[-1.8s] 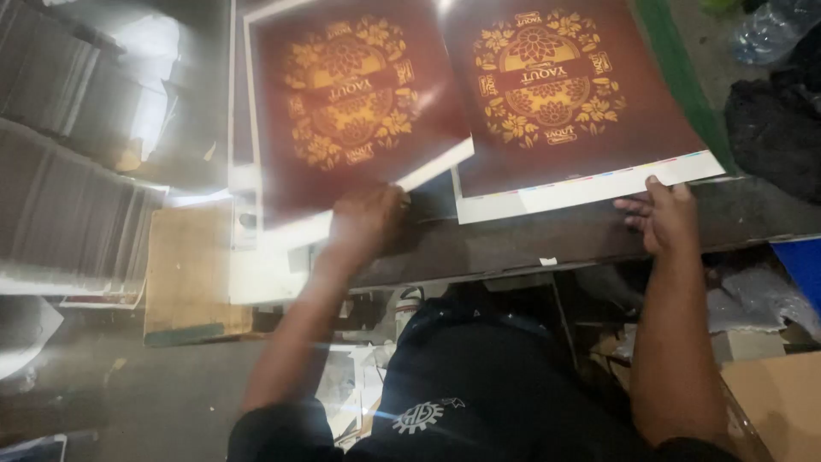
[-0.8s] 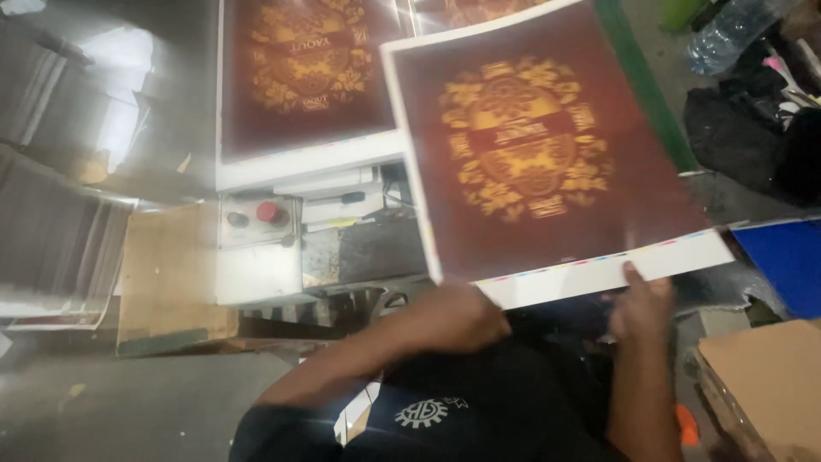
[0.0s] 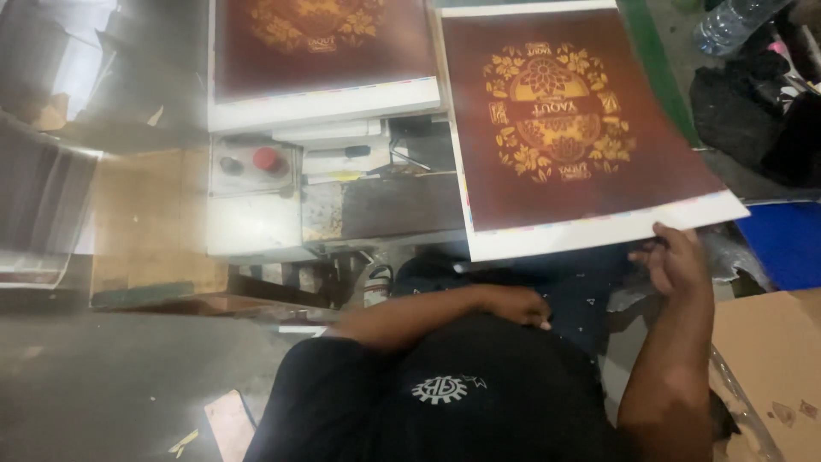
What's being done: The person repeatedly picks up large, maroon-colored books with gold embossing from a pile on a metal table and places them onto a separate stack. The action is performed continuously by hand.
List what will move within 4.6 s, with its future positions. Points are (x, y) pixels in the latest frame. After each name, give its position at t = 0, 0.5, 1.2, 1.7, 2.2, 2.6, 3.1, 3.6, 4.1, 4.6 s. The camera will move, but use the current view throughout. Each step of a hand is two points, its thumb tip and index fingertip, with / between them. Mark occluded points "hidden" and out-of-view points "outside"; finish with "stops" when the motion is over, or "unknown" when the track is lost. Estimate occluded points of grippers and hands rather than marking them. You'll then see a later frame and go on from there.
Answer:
maroon sheet with gold print: (558, 113) (549, 10) outside outside outside outside hidden hidden hidden hidden
maroon sheet with gold print: (314, 18) (314, 18) (314, 18) outside (461, 28) (543, 44) outside outside outside hidden
maroon sheet with gold print: hidden hidden hidden hidden outside outside outside outside (501, 4) (537, 22)
left hand: (547, 331)/(533, 326) (454, 261)/(453, 261) (364, 98)/(355, 93) (338, 18)/(342, 20) (422, 102)/(424, 87) (369, 100)/(348, 77) (343, 68)/(344, 69) (428, 76)/(430, 56) (394, 85)/(382, 62) (375, 93)/(360, 82)
right hand: (658, 225)/(657, 211) (616, 124)/(615, 116) (558, 144)/(556, 133) (514, 138)/(504, 129) (548, 120)/(552, 111) (623, 136)/(629, 121) (573, 54)/(571, 54) (503, 85)/(494, 78) (595, 121)/(603, 110) (619, 136)/(623, 123)

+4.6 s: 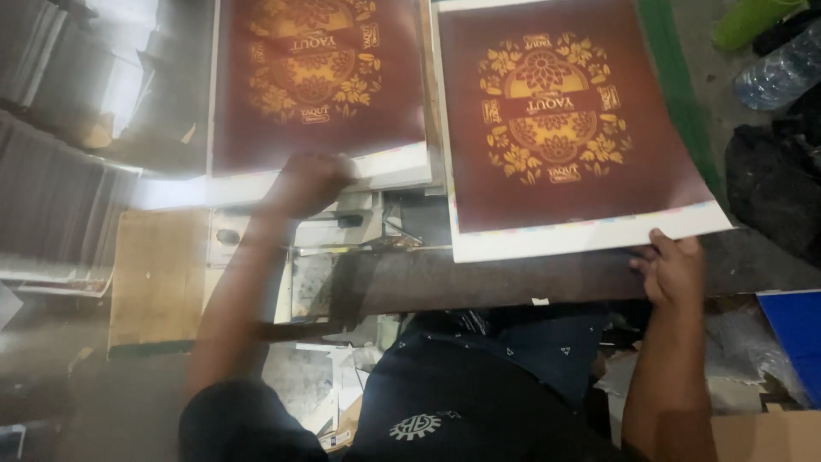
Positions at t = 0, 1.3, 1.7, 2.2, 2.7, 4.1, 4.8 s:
maroon sheet with gold print: (554, 109) outside outside hidden hidden hidden hidden
maroon sheet with gold print: (312, 58) (501, 91) (568, 130) (551, 104) (534, 41) hidden hidden
maroon sheet with gold print: hidden (318, 45) (318, 45) (314, 50) (310, 42) (558, 133) (568, 26)
maroon sheet with gold print: hidden hidden hidden hidden hidden (325, 70) (358, 85)
left hand: (359, 188)/(344, 173) (402, 182)/(388, 145) (359, 169)/(344, 160) (310, 156)/(312, 157) (270, 139)/(278, 137) (334, 195)/(338, 182) (391, 214)/(393, 197)
right hand: (653, 233)/(660, 215) (664, 207)/(665, 191) (700, 254)/(706, 240) (645, 219)/(651, 208) (605, 187)/(614, 177) (639, 257)/(645, 244) (546, 231)/(543, 215)

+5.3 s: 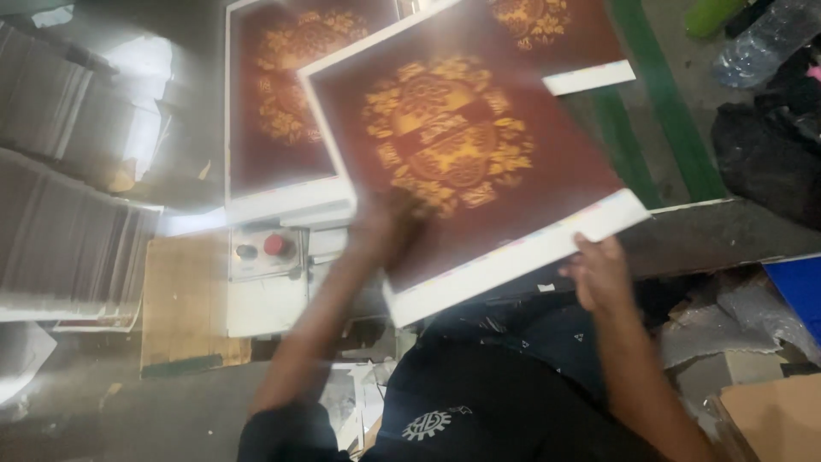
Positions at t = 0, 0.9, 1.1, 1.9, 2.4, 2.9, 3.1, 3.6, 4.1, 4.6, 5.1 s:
maroon sheet with gold print: (449, 135) (552, 132) (536, 99) (520, 32) (520, 32) hidden hidden hidden hidden hidden hidden
maroon sheet with gold print: (289, 74) (323, 83) (334, 101) (417, 139) (558, 158) (556, 134) (545, 110) (529, 59) (529, 59) (529, 59) hidden
maroon sheet with gold print: hidden hidden hidden (263, 94) (263, 94) (320, 85) (330, 105) (387, 143) (504, 136) (561, 159) (547, 131)
maroon sheet with gold print: hidden hidden hidden hidden hidden hidden hidden (255, 101) (255, 101) (314, 77) (324, 103)
left hand: (417, 216)/(418, 204) (335, 182)/(333, 181) (352, 206)/(354, 203) (484, 262)/(483, 248) (371, 198)/(360, 160) (341, 177)/(345, 180) (368, 204)/(369, 207) (483, 271)/(475, 264) (399, 194)/(386, 178) (361, 178)/(345, 173) (359, 195)/(358, 192)
right hand: (576, 238)/(577, 227) (660, 245)/(666, 228) (646, 194)/(648, 181) (543, 244)/(540, 235) (691, 283)/(698, 266) (666, 251)/(671, 237) (652, 212)/(654, 201) (533, 269)/(524, 252) (645, 263)/(654, 247) (704, 294)/(709, 280) (685, 238)/(688, 222)

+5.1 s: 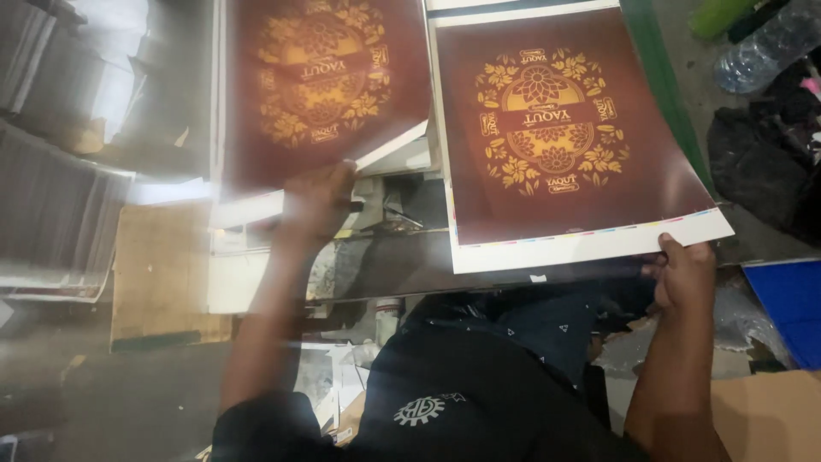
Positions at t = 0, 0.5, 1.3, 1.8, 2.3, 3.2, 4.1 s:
maroon sheet with gold print: (549, 122) (529, 58) (529, 58) (529, 58) hidden hidden hidden
maroon sheet with gold print: (323, 74) (323, 78) (502, 122) (562, 137) (540, 77) outside outside
maroon sheet with gold print: hidden hidden (306, 50) (306, 50) (309, 47) (306, 32) (521, 93)
left hand: (352, 175)/(351, 172) (373, 200)/(371, 195) (376, 158)/(372, 155) (366, 179)/(344, 151) (348, 165)/(342, 159) (325, 154)/(330, 152) (373, 187)/(340, 141)
right hand: (661, 237)/(665, 221) (626, 197)/(639, 186) (626, 247)/(632, 233) (672, 265)/(678, 249) (635, 188)/(639, 177) (601, 113)/(611, 109) (623, 215)/(630, 203)

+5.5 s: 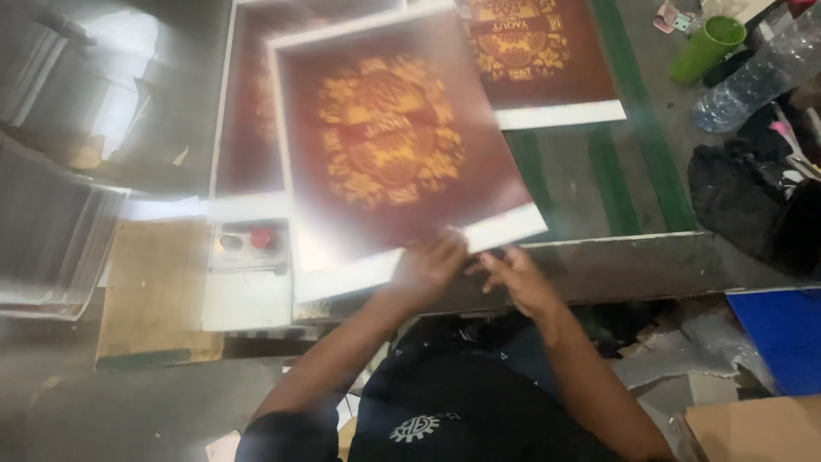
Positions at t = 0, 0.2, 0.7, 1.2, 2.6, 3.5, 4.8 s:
maroon sheet with gold print: (389, 131) (420, 135) (552, 165) (548, 160) outside hidden hidden
maroon sheet with gold print: (257, 96) (257, 96) (257, 96) (319, 95) (326, 32) (539, 98) (527, 9)
maroon sheet with gold print: hidden hidden hidden hidden hidden (321, 79) (435, 114)
left hand: (455, 259)/(462, 240) (471, 281)/(465, 254) (361, 226)/(351, 193) (341, 218)/(347, 202) (347, 190)/(344, 170) (360, 212)/(360, 188) (422, 236)/(427, 225)
right hand: (487, 259)/(479, 241) (512, 253)/(504, 248) (651, 292)/(655, 279) (638, 279)/(642, 267) (524, 131)/(519, 123) (633, 211)/(639, 200) (554, 226)/(556, 211)

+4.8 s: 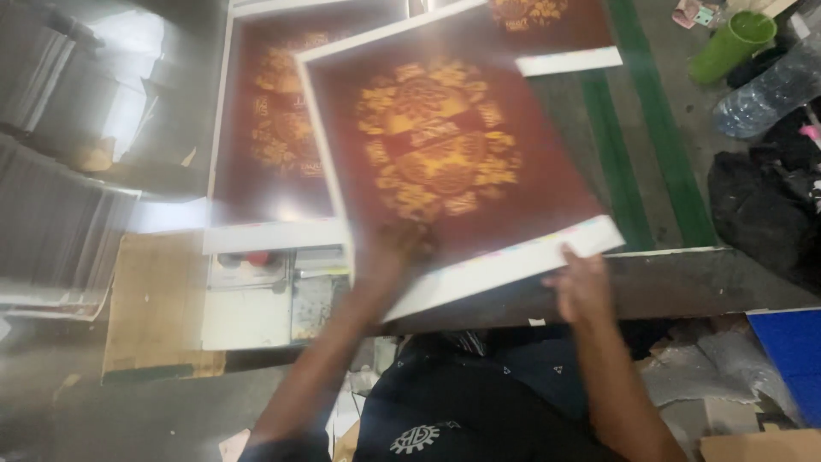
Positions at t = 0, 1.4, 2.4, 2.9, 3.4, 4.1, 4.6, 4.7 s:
maroon sheet with gold print: (436, 139) (520, 49) (520, 49) hidden hidden hidden hidden hidden
maroon sheet with gold print: (282, 103) (344, 109) (567, 184) (544, 112) (544, 80) (544, 80) hidden hidden
maroon sheet with gold print: hidden hidden (325, 114) (328, 120) (404, 190) (582, 213) (569, 181) (563, 160)
maroon sheet with gold print: hidden hidden hidden hidden (240, 205) (240, 205) (324, 146) (329, 136)
left hand: (425, 259)/(430, 247) (403, 243)/(406, 230) (343, 221)/(344, 217) (361, 241)/(361, 232) (487, 333)/(482, 325) (394, 221)/(360, 180) (373, 206)/(359, 200) (358, 198)/(353, 204)
right hand: (565, 248)/(567, 231) (550, 245)/(546, 230) (675, 319)/(677, 306) (640, 226)/(638, 217) (517, 330)/(510, 312) (699, 372)/(703, 355) (678, 314)/(679, 301) (662, 283)/(664, 272)

